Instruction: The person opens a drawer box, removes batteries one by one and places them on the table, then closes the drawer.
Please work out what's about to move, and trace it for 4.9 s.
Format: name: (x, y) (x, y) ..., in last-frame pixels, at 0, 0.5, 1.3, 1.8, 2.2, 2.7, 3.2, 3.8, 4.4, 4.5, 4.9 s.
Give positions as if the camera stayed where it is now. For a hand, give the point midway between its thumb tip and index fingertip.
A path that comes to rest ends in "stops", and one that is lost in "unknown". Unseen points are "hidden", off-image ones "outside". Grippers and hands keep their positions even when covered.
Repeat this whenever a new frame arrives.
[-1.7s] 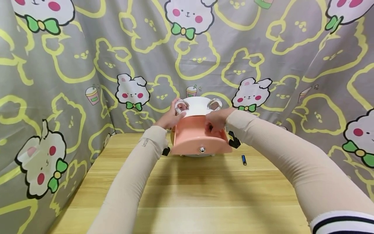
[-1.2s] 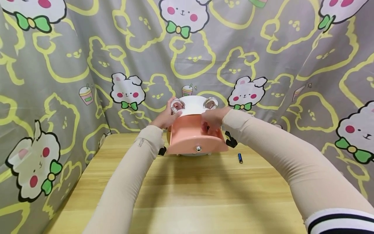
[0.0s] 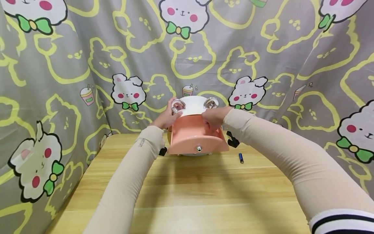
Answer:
black and orange battery: hidden hidden hidden hidden (215, 124) (217, 123) (220, 121) (224, 121) (229, 123) (230, 123) (233, 128)
right hand: (214, 127) (212, 131) (212, 132) (213, 130) (219, 126) (217, 129) (216, 125) (220, 126) (228, 126) (229, 127) (232, 129)

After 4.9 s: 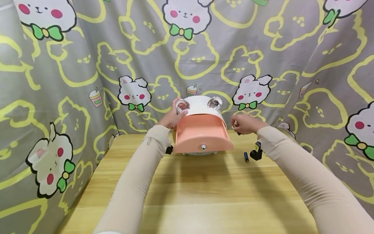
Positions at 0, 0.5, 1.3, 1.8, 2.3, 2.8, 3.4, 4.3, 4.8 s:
black and orange battery: (237, 127) (241, 132) (241, 144) (240, 150) (241, 155) stops
right hand: (235, 128) (240, 132) (240, 143) (240, 149) (241, 154) (241, 155) (240, 156) (238, 154) (228, 161)

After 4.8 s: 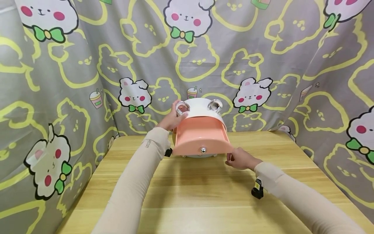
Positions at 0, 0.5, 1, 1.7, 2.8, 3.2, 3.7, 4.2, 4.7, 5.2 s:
pink drawer with silver knob: (202, 139) (202, 139) (202, 139) (203, 137) (201, 131) (200, 129) (200, 127) stops
right hand: (228, 163) (208, 176) (199, 156) (199, 149) (199, 136) (198, 133) (198, 130) stops

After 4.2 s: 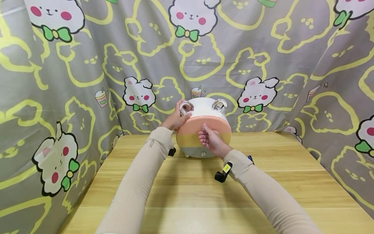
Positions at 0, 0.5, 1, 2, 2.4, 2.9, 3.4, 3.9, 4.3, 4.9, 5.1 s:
left hand: (187, 106) (187, 106) (188, 107) (189, 111) (189, 112) (194, 114) stops
right hand: (202, 128) (202, 127) (202, 127) (204, 141) (201, 142) (200, 142) (200, 144) (200, 146) (201, 148) (202, 151) (202, 153)

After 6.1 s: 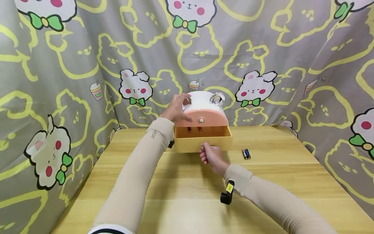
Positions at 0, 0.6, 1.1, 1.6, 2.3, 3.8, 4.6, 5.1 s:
right hand: (200, 149) (200, 149) (201, 151) (202, 152) (202, 153) (202, 156) (202, 158) (204, 159)

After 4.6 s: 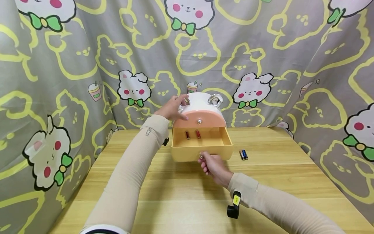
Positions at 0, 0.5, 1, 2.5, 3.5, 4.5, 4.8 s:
right hand: (200, 159) (202, 159) (203, 161) (202, 161) (204, 161) (206, 153) (207, 147)

